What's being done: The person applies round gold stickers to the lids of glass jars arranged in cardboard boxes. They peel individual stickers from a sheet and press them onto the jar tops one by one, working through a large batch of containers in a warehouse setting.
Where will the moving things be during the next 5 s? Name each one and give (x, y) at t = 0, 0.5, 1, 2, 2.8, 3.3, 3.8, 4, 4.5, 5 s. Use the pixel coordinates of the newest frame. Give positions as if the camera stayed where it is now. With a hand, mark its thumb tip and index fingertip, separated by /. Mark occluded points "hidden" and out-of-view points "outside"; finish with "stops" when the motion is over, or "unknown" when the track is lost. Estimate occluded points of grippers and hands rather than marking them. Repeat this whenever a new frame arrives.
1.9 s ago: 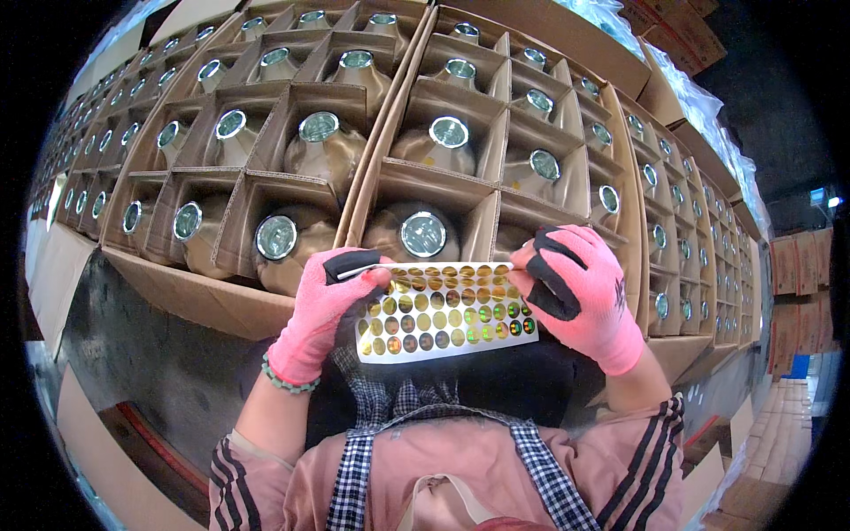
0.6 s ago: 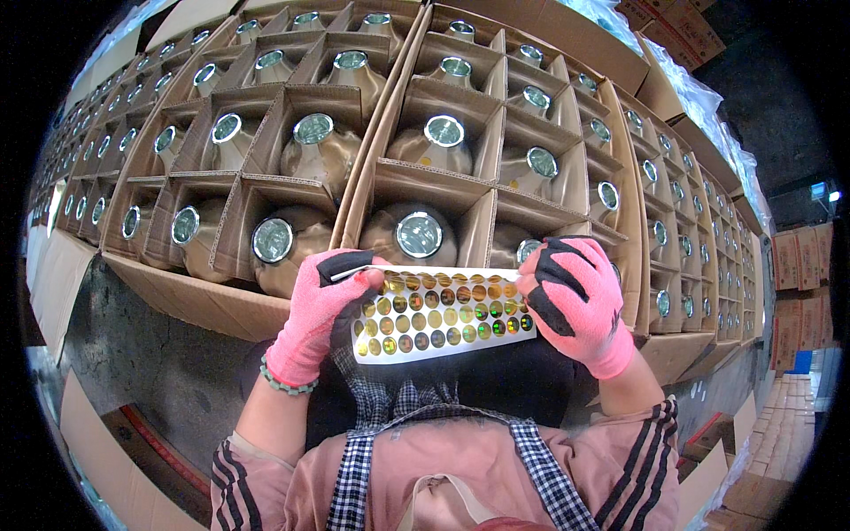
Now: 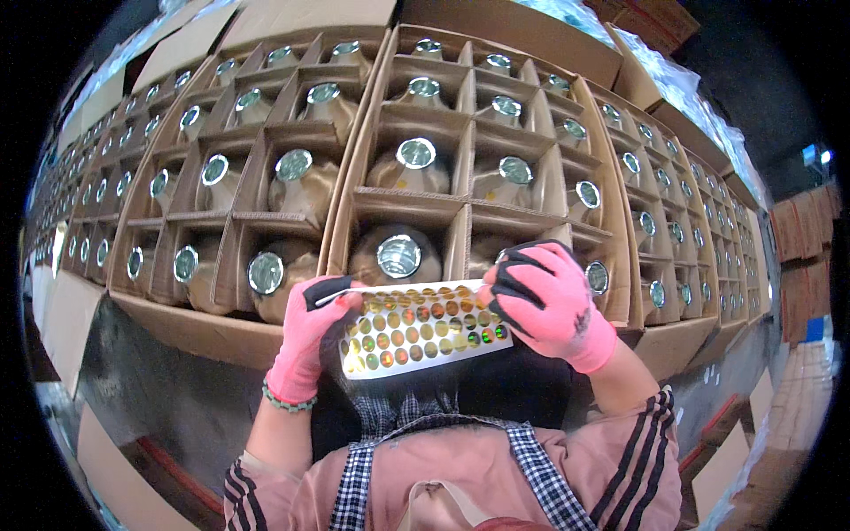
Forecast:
sheet of round gold stickers: (425, 328) (390, 365) (433, 196) (454, 189) (460, 197) stops
left hand: (350, 299)/(357, 288) (301, 341)/(294, 326) (362, 160)/(358, 157) (402, 160)/(403, 154) (416, 167)/(415, 164) (415, 161)/(416, 161) (416, 162)/(415, 163) (416, 161)/(416, 163) (415, 167)/(415, 163) (417, 169)/(418, 164)
right hand: (504, 316)/(488, 294) (582, 131)/(587, 124) (556, 137)/(546, 130) (511, 170)/(519, 151) (519, 176)/(519, 159) (526, 183)/(517, 160) (517, 177)/(519, 158) (522, 184)/(519, 161) (523, 190)/(529, 167) (522, 191)/(523, 167)

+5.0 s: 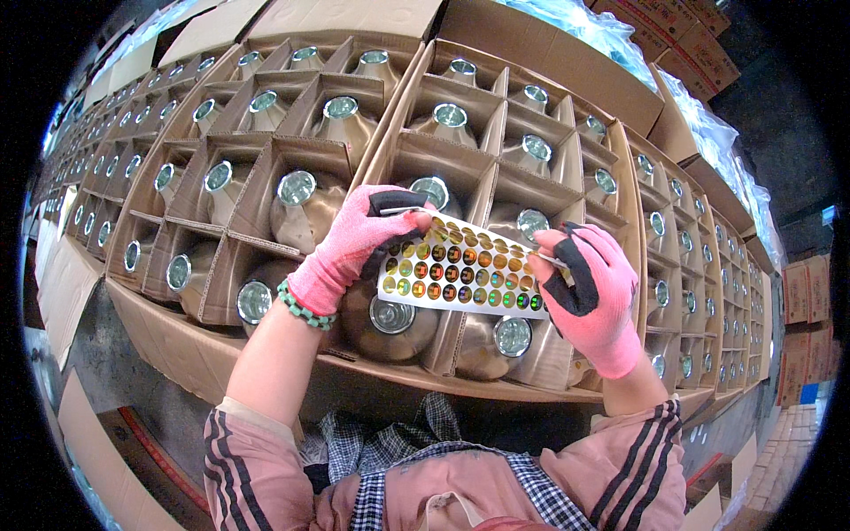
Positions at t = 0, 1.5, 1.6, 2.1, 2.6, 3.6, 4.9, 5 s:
sheet of round gold stickers: (466, 268) (469, 277) (475, 291) (468, 300) (465, 299) (474, 254) stops
left hand: (427, 221)/(431, 211) (430, 231)/(435, 224) (428, 242)/(430, 234) (437, 248)/(440, 241) (437, 251)/(441, 242) (434, 213)/(437, 204) stops
right hand: (539, 267)/(545, 244) (569, 281)/(570, 271) (581, 222)/(587, 207) (525, 154)/(521, 144) (520, 154)/(511, 146) (529, 235)/(542, 218) (535, 248)/(537, 223) (537, 250)/(537, 224)

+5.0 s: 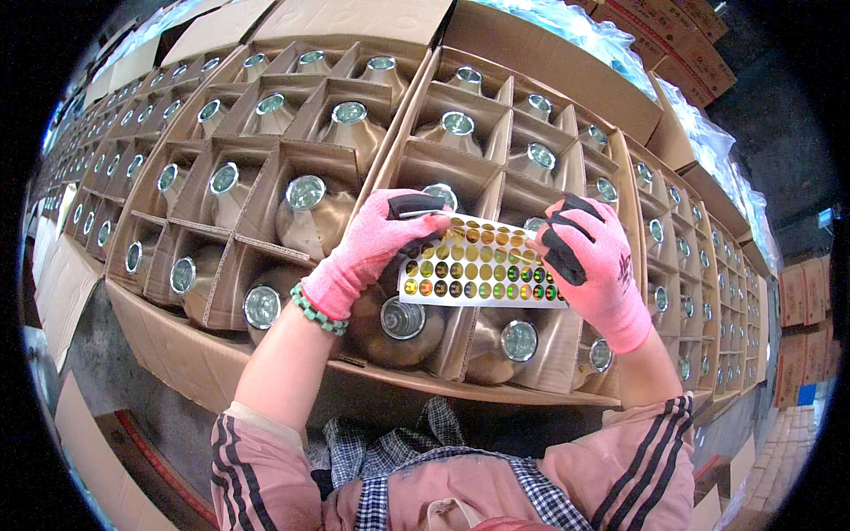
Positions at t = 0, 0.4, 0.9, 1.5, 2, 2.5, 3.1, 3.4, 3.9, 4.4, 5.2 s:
left hand: (446, 222)/(448, 214) (446, 225)/(445, 216) (454, 233)/(451, 231) (458, 232)/(456, 232) (457, 231)/(455, 229) (443, 216)/(443, 208) (449, 222)/(449, 211) (447, 220)/(447, 213) stops
right hand: (545, 257)/(547, 232) (548, 241)/(554, 227) (447, 143)/(452, 129) (444, 132)/(439, 125) (456, 109)/(453, 100) (551, 229)/(550, 198) (534, 232)/(542, 220) (526, 235)/(533, 216) (530, 244)/(529, 224) (527, 245)/(534, 221) (537, 260)/(530, 233)

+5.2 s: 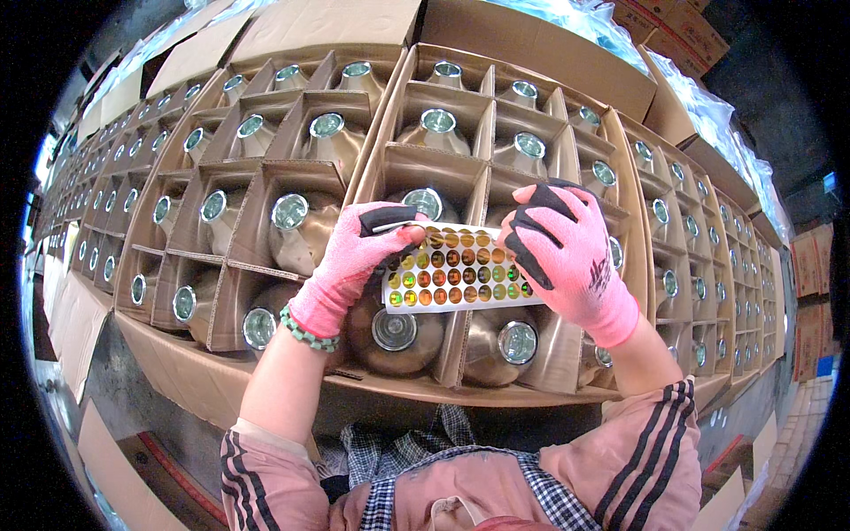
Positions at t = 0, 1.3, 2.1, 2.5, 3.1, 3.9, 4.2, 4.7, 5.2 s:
sheet of round gold stickers: (461, 269) (471, 277) (467, 261) (456, 247) (454, 251) (455, 246) (464, 247) stops
left hand: (421, 233)/(423, 221) (417, 245)/(420, 237) (421, 227)/(424, 218) (426, 223)/(426, 207) (419, 218)/(420, 205) (416, 214)/(417, 202) (413, 217)/(413, 209) (417, 219)/(417, 213) (413, 223)/(414, 216)
right hand: (525, 260)/(511, 234) (582, 121)/(575, 107) (508, 215)/(520, 187) (493, 218)/(503, 204) (507, 231)/(490, 207) (501, 224)/(485, 199) (522, 133)/(520, 120) (510, 93)/(517, 86) (507, 91)/(506, 86)

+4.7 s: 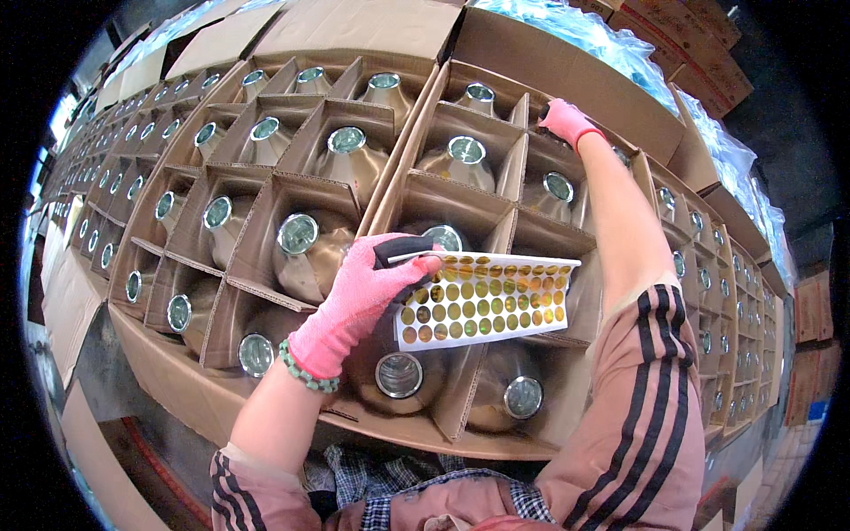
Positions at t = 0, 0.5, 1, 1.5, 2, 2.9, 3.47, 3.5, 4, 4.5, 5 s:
sheet of round gold stickers: (485, 300) (484, 303) (479, 287) (470, 285) (462, 288) (457, 285) stops
right hand: (540, 123)/(548, 117) (537, 121)/(537, 115) (531, 152)/(547, 120) (509, 264)/(521, 250) (500, 267)/(524, 260) (503, 265)/(517, 256) (509, 271)/(515, 250) (507, 272)/(512, 249) (501, 272)/(501, 249) (509, 283)/(503, 267) (524, 291)/(498, 256)

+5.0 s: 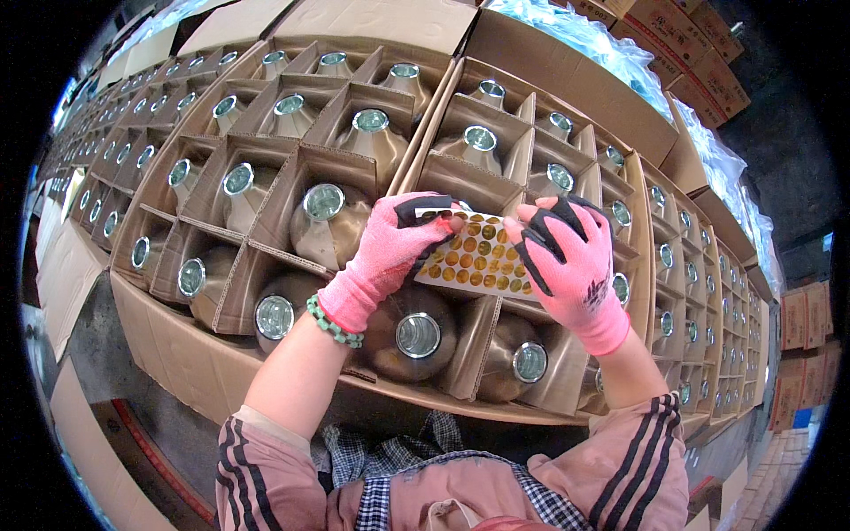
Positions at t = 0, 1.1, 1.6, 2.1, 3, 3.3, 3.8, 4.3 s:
sheet of round gold stickers: (475, 252) (480, 251) (503, 254) (502, 261) (491, 248) (490, 250) (499, 248) (491, 240)
right hand: (536, 258)/(517, 224) (526, 241)/(521, 211) (526, 110)/(522, 107) (504, 88)/(500, 89) (490, 95)/(484, 89) (487, 92)/(481, 83) (515, 92)/(539, 64) (574, 388)/(594, 351)

